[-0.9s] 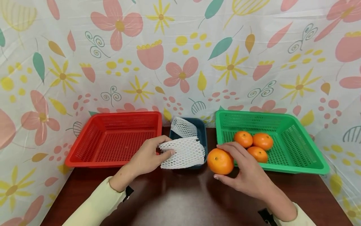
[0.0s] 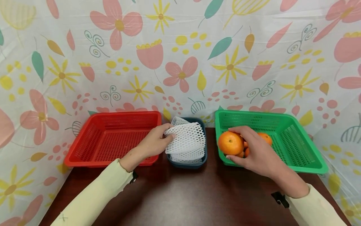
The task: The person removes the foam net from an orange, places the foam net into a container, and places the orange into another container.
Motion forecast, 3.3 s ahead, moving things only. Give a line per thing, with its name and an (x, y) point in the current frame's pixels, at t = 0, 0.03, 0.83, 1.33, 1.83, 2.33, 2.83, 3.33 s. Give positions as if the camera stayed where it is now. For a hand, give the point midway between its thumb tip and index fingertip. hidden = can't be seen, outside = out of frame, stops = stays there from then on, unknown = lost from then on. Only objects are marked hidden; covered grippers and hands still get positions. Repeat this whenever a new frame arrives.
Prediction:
orange: (231, 143) (231, 142) (233, 127) (232, 124) (230, 124) (228, 125) (227, 127) (227, 129)
left hand: (182, 134) (182, 134) (184, 127) (182, 126) (183, 126) stops
right hand: (235, 144) (235, 143) (237, 127) (236, 124) (234, 122) (233, 126) (233, 127) (232, 129)

